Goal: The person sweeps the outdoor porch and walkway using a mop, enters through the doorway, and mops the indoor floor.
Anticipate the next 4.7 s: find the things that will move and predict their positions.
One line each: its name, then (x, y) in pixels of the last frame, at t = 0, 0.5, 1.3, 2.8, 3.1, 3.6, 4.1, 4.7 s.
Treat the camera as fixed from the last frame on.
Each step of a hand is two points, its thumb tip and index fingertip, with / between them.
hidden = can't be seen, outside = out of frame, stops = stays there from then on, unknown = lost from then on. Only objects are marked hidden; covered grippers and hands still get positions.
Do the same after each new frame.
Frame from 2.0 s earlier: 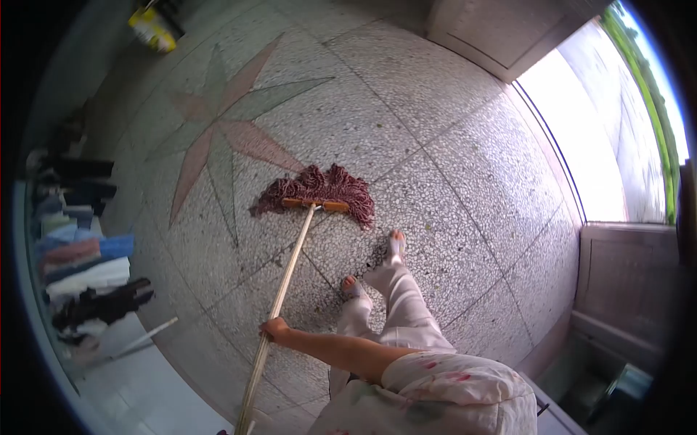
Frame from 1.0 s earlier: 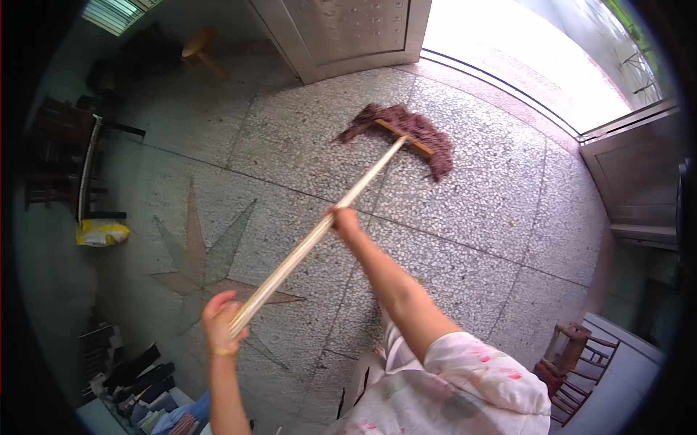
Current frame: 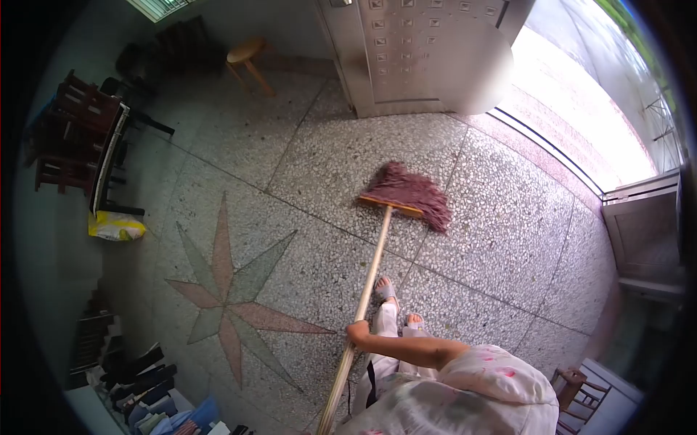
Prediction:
red string mop with wooden handle: (370, 278) (350, 216) (558, 230) (583, 163) (603, 171) (547, 99) (522, 89) (598, 153)
left hand: (304, 433)/(301, 428) (374, 340)/(374, 327) (566, 261)/(565, 263) (581, 190)/(582, 193) (612, 198)/(612, 200) (539, 124)/(540, 126) (519, 115)/(518, 119) (604, 175)/(606, 179)
right hand: (350, 327)/(350, 327) (344, 255)/(346, 255) (634, 289)/(620, 282) (644, 203)/(635, 199) (661, 218)/(653, 211) (609, 128)/(599, 122) (579, 121)/(567, 113) (660, 185)/(652, 180)

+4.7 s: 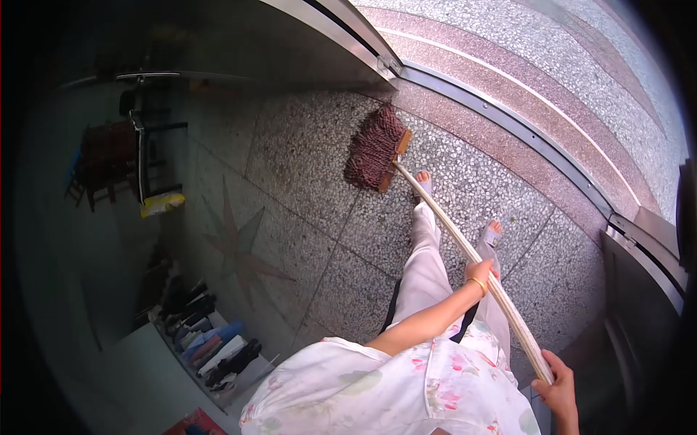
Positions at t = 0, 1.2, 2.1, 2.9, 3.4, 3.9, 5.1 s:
red string mop with wooden handle: (455, 233) (294, 143) (385, 187) (283, 151) (438, 237) (401, 200) (473, 258)
left hand: (490, 256)/(488, 263) (336, 157)/(334, 162) (439, 207)/(439, 212) (336, 163)/(334, 167) (484, 256)/(483, 260) (446, 212)/(446, 219) (506, 271)/(505, 271)
right hand: (537, 384)/(546, 352) (342, 192)/(342, 172) (499, 318)/(501, 285) (331, 196)/(331, 176) (531, 370)/(537, 344) (510, 323)/(510, 301) (548, 360)/(551, 349)

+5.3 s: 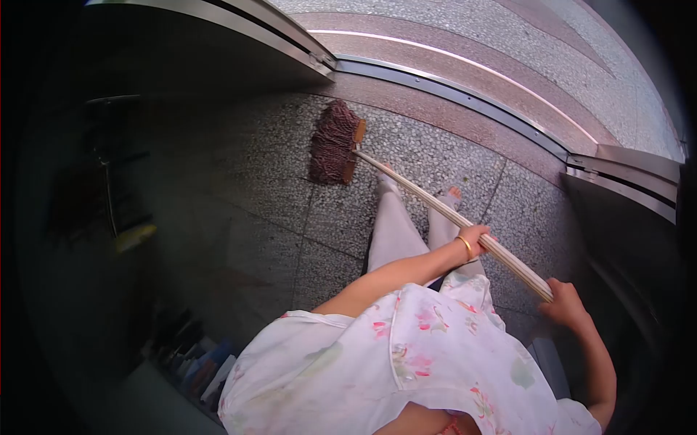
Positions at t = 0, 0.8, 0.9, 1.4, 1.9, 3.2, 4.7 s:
red string mop with wooden handle: (429, 199) (244, 143) (245, 148) (379, 204) (419, 212) (391, 235) (321, 197)
left hand: (486, 226)/(485, 229) (292, 154)/(291, 157) (294, 160)/(293, 163) (442, 216)/(441, 218) (489, 226)/(488, 228) (454, 244)/(447, 243) (388, 201)/(387, 205)
right hand: (545, 303)/(547, 291) (287, 172)/(294, 169) (287, 179)/(294, 175) (493, 280)/(495, 269) (549, 297)/(550, 285) (507, 316)/(510, 307) (437, 254)/(440, 243)

